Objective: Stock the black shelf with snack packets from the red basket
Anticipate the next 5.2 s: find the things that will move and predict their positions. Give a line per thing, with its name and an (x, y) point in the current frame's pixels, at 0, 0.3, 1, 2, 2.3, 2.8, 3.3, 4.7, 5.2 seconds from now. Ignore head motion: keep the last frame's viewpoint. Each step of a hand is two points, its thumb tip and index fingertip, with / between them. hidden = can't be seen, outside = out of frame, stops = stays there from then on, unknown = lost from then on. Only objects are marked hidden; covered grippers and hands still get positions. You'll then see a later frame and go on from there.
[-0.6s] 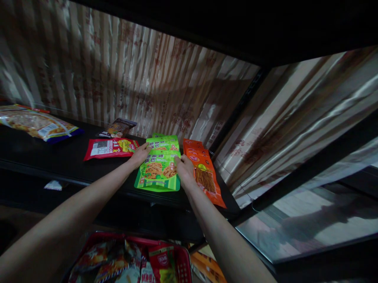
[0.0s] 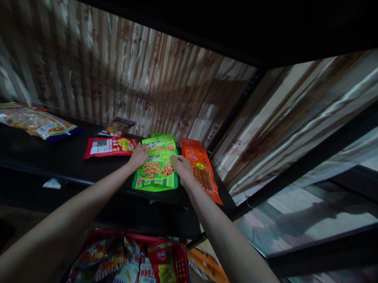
green snack packet: (156, 171) (156, 171) (156, 171) (155, 172) (159, 163) (159, 162) (162, 161) (161, 169) (161, 168)
left hand: (148, 146)/(147, 146) (147, 146)/(147, 145) (137, 174)/(138, 168) (137, 183)/(149, 165) (144, 174)/(153, 157) (144, 177)/(154, 160) (143, 169)/(156, 154) (156, 186)/(163, 162) (159, 184)/(164, 164)

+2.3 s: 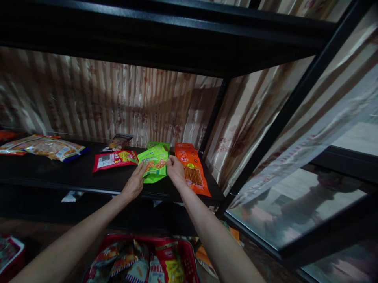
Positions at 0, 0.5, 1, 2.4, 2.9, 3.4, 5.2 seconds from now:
left hand: (141, 178)/(147, 163) (142, 181)/(149, 166) (140, 174)/(151, 160) (152, 187)/(156, 166) (153, 185)/(157, 168) (153, 185)/(156, 166) (147, 152)/(149, 149)
right hand: (168, 160)/(167, 156) (161, 150)/(164, 153) (169, 151)/(170, 153) (166, 158)/(167, 158) (172, 156)/(167, 157) (170, 154)/(168, 158) (168, 163)/(169, 159)

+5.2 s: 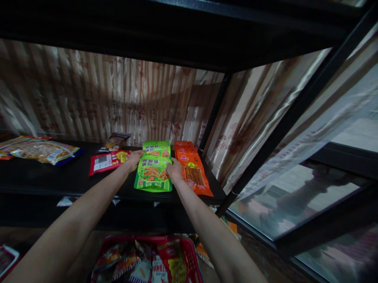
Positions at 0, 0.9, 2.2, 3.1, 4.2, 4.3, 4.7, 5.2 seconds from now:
left hand: (146, 152)/(148, 149) (148, 158)/(148, 153) (149, 160)/(146, 150) (150, 163)/(149, 152) (157, 178)/(153, 166) stops
right hand: (169, 163)/(169, 159) (169, 160)/(169, 154) (151, 157)/(154, 150) (147, 157)/(151, 151) (149, 155)/(150, 151) (148, 153)/(151, 149) (148, 156)/(151, 151) (156, 152)/(157, 149)

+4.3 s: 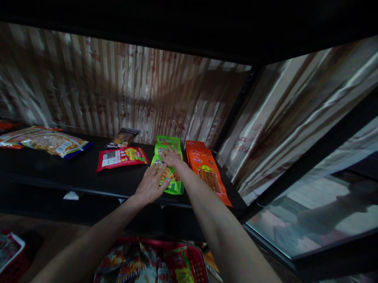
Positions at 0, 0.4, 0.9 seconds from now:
right hand: (159, 153)/(161, 148) (159, 156)/(161, 150) (168, 152)/(168, 148)

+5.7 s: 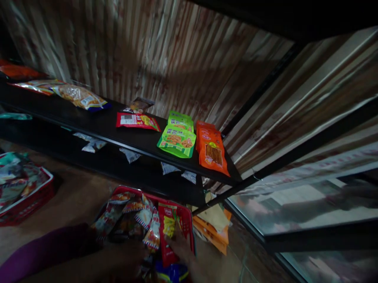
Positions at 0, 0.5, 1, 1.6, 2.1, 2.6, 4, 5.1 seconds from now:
red and yellow snack packet: hidden hidden (165, 229) (166, 233) (166, 228) (165, 233) (174, 219) (174, 219)

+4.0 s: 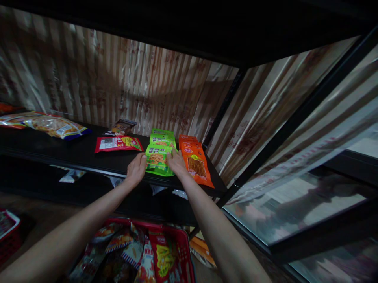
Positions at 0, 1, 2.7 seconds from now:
left hand: (144, 155)/(147, 155) (151, 144)/(154, 145) (167, 166)/(166, 157)

